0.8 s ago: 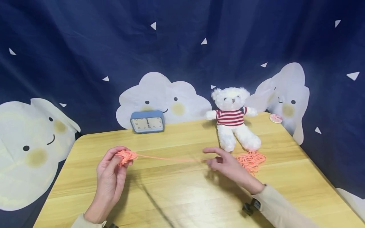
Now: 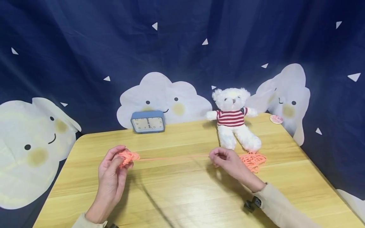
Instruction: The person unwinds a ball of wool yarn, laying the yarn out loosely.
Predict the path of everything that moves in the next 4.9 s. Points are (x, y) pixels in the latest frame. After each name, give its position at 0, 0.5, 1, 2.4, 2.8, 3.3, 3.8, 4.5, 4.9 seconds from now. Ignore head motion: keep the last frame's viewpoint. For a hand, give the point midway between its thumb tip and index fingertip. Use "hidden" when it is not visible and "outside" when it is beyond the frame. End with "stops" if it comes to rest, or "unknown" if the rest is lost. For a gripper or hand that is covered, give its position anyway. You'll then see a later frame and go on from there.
right hand: (210, 159) (243, 148) (260, 150) (228, 153) (194, 162) (194, 166) (216, 151) (250, 146) (258, 147)

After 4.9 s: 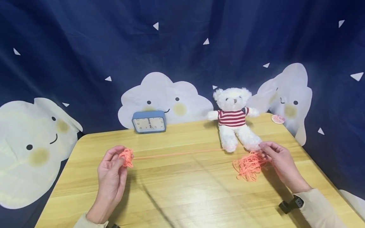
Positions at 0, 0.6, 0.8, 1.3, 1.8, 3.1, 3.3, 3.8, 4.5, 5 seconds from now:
left hand: (123, 152) (118, 151) (119, 152) (125, 153) (131, 154) (127, 154) (124, 154) (122, 154) stops
right hand: (260, 147) (264, 157) (262, 158) (262, 149) (220, 152) (210, 161) (220, 162) (241, 155) (252, 152) (259, 152)

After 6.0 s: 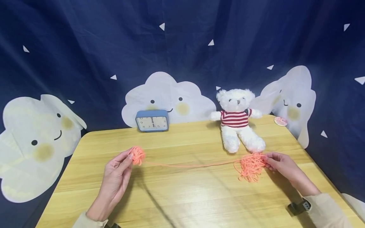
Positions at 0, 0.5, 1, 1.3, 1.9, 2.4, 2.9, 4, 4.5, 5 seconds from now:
orange yarn ball: (137, 156) (135, 153) (135, 151) (137, 152) (133, 154) (135, 157) (130, 152) (121, 157) stops
left hand: (131, 153) (130, 151) (129, 150) (131, 150) (133, 152) (129, 151) (127, 152) (121, 151) stops
right hand: (263, 161) (263, 154) (214, 158) (188, 165) (195, 167) (220, 156) (234, 154) (265, 154) (267, 160) (266, 151)

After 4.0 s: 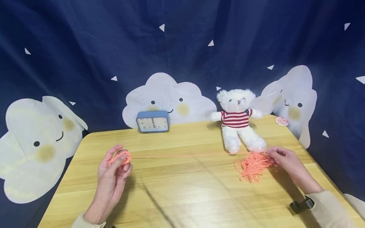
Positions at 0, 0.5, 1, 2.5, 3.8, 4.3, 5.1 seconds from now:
left hand: (122, 152) (121, 151) (122, 151) (122, 148) (118, 149) (116, 151) (113, 153)
right hand: (266, 155) (268, 161) (267, 152) (187, 179) (197, 162) (227, 152) (251, 154)

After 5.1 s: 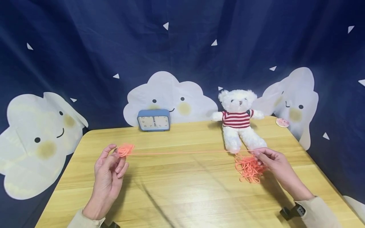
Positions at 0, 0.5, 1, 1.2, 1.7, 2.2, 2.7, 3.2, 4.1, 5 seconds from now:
orange yarn ball: (125, 150) (188, 158) (188, 158) (188, 158) (189, 158) (187, 157) (170, 152) (149, 154) (140, 148) (151, 148)
left hand: (115, 151) (119, 151) (152, 150) (164, 152) (183, 156) (187, 158) (169, 151) (148, 149) (138, 144) (149, 144)
right hand: (252, 154) (255, 155) (261, 156) (261, 156) (261, 157) (261, 158) (269, 158) (273, 160) (268, 154) (185, 163)

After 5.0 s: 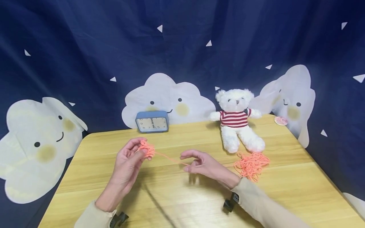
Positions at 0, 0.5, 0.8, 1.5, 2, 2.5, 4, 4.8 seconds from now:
orange yarn ball: (147, 149) (140, 148) (135, 147) (125, 148) (119, 152) (117, 149) (121, 147) (112, 148)
left hand: (145, 146) (137, 143) (131, 143) (122, 145) (115, 146) (114, 144) (119, 140) (111, 141)
right hand: (182, 163) (190, 167) (205, 163) (246, 157) (262, 155) (268, 159) (200, 165) (243, 158)

